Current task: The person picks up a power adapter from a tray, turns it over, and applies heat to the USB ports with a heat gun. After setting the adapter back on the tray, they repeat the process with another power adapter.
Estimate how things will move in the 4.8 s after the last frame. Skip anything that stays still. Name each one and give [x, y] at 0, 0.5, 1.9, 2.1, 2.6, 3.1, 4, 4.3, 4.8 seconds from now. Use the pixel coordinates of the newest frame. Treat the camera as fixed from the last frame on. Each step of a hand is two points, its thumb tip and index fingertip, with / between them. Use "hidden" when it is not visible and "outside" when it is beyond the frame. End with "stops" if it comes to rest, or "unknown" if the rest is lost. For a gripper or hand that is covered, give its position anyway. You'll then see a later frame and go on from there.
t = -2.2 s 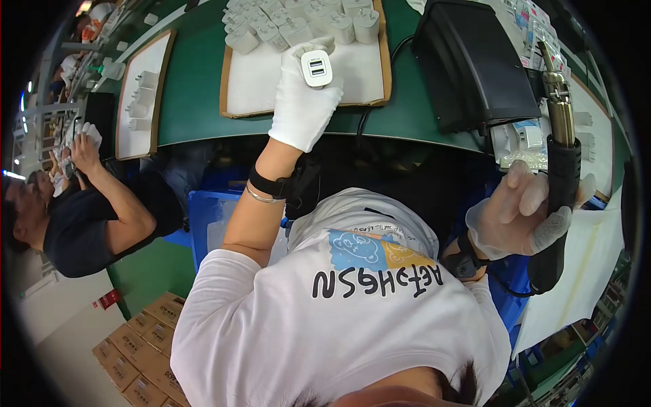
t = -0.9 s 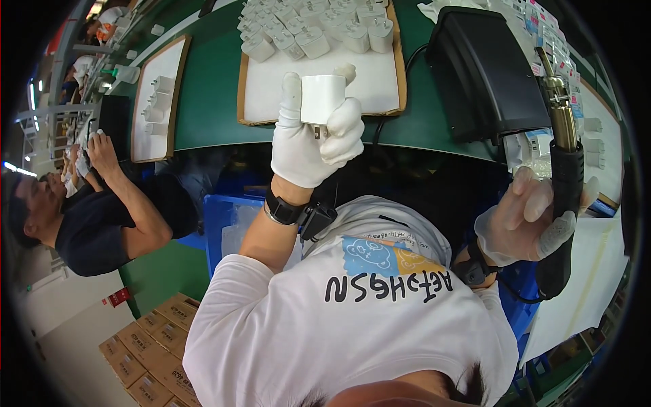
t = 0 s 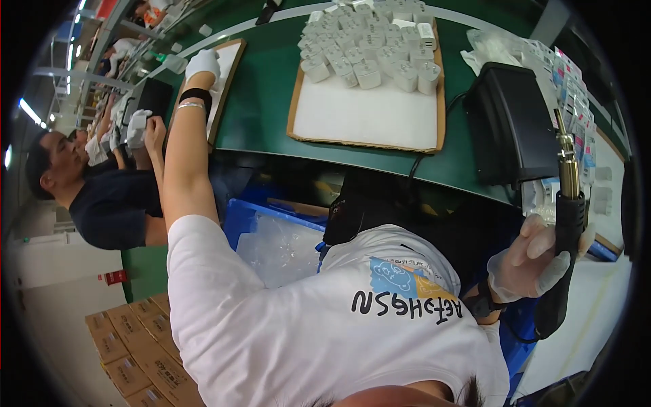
black heat gun with metal nozzle: [570, 224] [559, 209] [553, 203] [538, 211] [495, 230] [486, 213] [492, 205] [483, 209] [474, 212]
white USB power adapter: hidden hidden [363, 134] [380, 152] [384, 158] [383, 160] [384, 164] [381, 160] [380, 158]
left hand: [212, 64]/[216, 54] [324, 50]/[321, 27] [386, 158]/[371, 114] [394, 173]/[380, 134] [399, 177]/[383, 139] [398, 180]/[383, 143] [409, 180]/[400, 154] [404, 166]/[397, 146] [399, 165]/[387, 142]
right hand: [568, 263]/[583, 221] [562, 250]/[582, 209] [561, 242]/[572, 196] [560, 248]/[567, 201] [525, 250]/[521, 203] [501, 236]/[501, 195] [513, 226]/[510, 188] [498, 242]/[494, 199] [477, 245]/[487, 201]

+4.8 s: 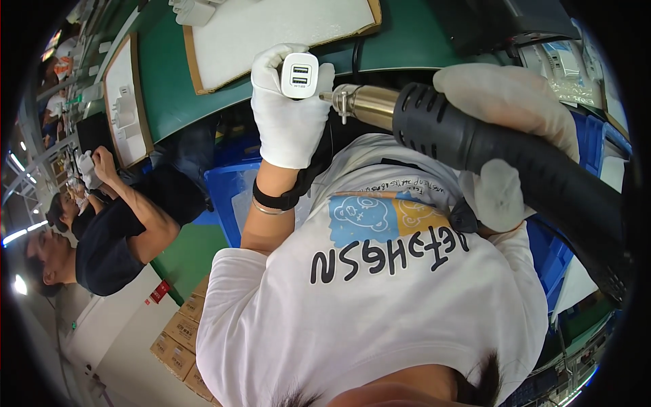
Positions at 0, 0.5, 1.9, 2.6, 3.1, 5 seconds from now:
black heat gun with metal nozzle: [450, 129] [462, 121] [472, 118] [472, 124] [473, 126] [532, 114]
white USB power adapter: [299, 75] [303, 76] [308, 78] [309, 79] [310, 79] [256, 85]
left hand: [331, 72]/[298, 52] [339, 74]/[300, 50] [345, 75]/[306, 52] [346, 81]/[308, 53] [346, 81]/[309, 52] [282, 83]/[234, 54]
right hand: [465, 193]/[472, 101] [489, 192]/[479, 100] [496, 184]/[493, 94] [493, 197]/[492, 110] [480, 192]/[482, 109] [573, 196]/[556, 93]

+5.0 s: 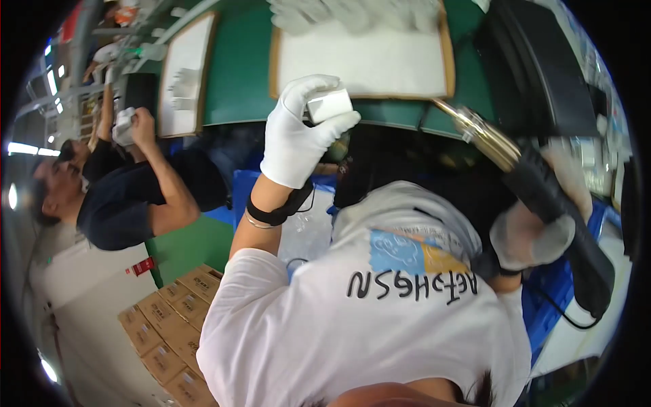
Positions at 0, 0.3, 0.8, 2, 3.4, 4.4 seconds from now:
black heat gun with metal nozzle: [535, 183] [535, 187] [541, 186] [558, 193] [546, 218] [526, 197]
white USB power adapter: hidden hidden hidden [361, 62] [399, 128] [406, 133]
left hand: [351, 112]/[319, 72] [191, 44]/[185, 38] [240, 4]/outside [382, 90]/[366, 48] [421, 155]/[405, 103] [420, 161]/[413, 110]
right hand: [555, 244]/[556, 170] [561, 228]/[559, 169] [560, 234]/[561, 178] [583, 249]/[587, 177] [575, 279]/[570, 193] [538, 247]/[568, 175]

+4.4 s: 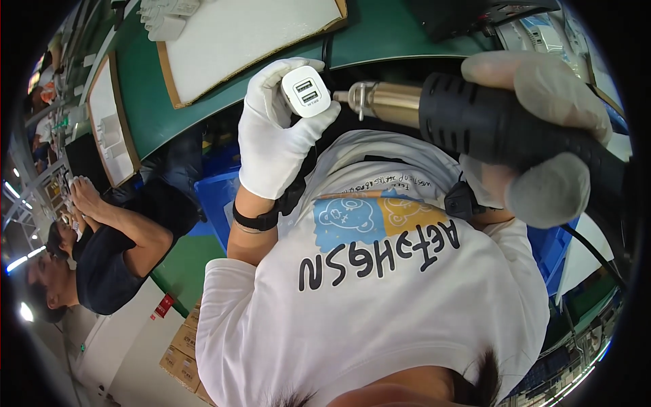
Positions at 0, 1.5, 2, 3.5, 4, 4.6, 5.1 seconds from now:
black heat gun with metal nozzle: [473, 119] [445, 86] [438, 95] [437, 76] [448, 95] [430, 114] [437, 120]
white USB power adapter: [306, 92] [293, 79] [295, 76] [279, 80] [287, 81] [293, 82] [295, 83]
left hand: [336, 114]/[304, 64] [326, 96]/[287, 54] [327, 92]/[287, 51] [314, 73]/[288, 53] [321, 75]/[293, 53] [320, 81]/[294, 55] [321, 83]/[294, 54]
right hand: [513, 187]/[532, 71] [460, 155]/[470, 42] [458, 170]/[469, 58] [527, 164]/[510, 53] [503, 231]/[527, 109] [484, 193]/[487, 68] [497, 189]/[492, 75]

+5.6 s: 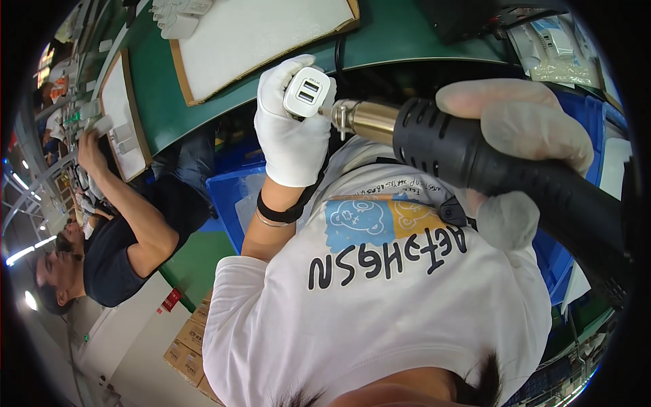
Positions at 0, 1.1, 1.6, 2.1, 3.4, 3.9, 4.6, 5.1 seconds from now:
black heat gun with metal nozzle: [448, 143] [518, 131] [533, 125] [517, 124] [528, 121] [529, 99] [490, 155] [506, 157]
white USB power adapter: [306, 92] [307, 86] [236, 87] hidden hidden hidden hidden hidden
white USB power adapter: hidden hidden hidden hidden [200, 45] [312, 92] [334, 106] [344, 101]
left hand: [331, 92]/[306, 62] [262, 77]/[319, 53] [268, 91]/[204, 65] [123, 109]/[110, 111] [221, 51]/[190, 37] [340, 115]/[307, 67] [365, 124]/[325, 81] [372, 119]/[343, 78]
right hand: [496, 190]/[490, 72] [575, 190]/[536, 66] [600, 194]/[568, 84] [582, 180]/[552, 85] [588, 185]/[563, 93] [575, 140]/[564, 72] [528, 226]/[541, 114] [538, 227]/[550, 120]

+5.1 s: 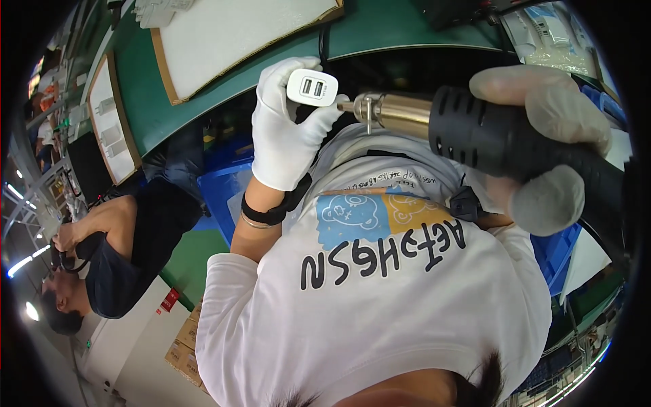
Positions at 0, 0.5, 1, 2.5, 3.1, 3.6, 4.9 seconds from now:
black heat gun with metal nozzle: [484, 132] [482, 126] [474, 116] [451, 123] [457, 111] [457, 118] [491, 133]
white USB power adapter: [312, 89] [306, 103] [306, 101] [296, 95] [297, 97] [300, 93] [315, 89]
left hand: [343, 105]/[309, 64] [337, 100]/[323, 71] [336, 101]/[312, 73] [328, 101]/[292, 65] [321, 110]/[289, 69] [322, 106]/[293, 67] [349, 98]/[309, 63]
right hand: [529, 214]/[535, 86] [547, 209]/[537, 76] [535, 221]/[532, 77] [500, 206]/[511, 65] [504, 202]/[510, 67] [489, 188]/[501, 60] [540, 215]/[530, 94]

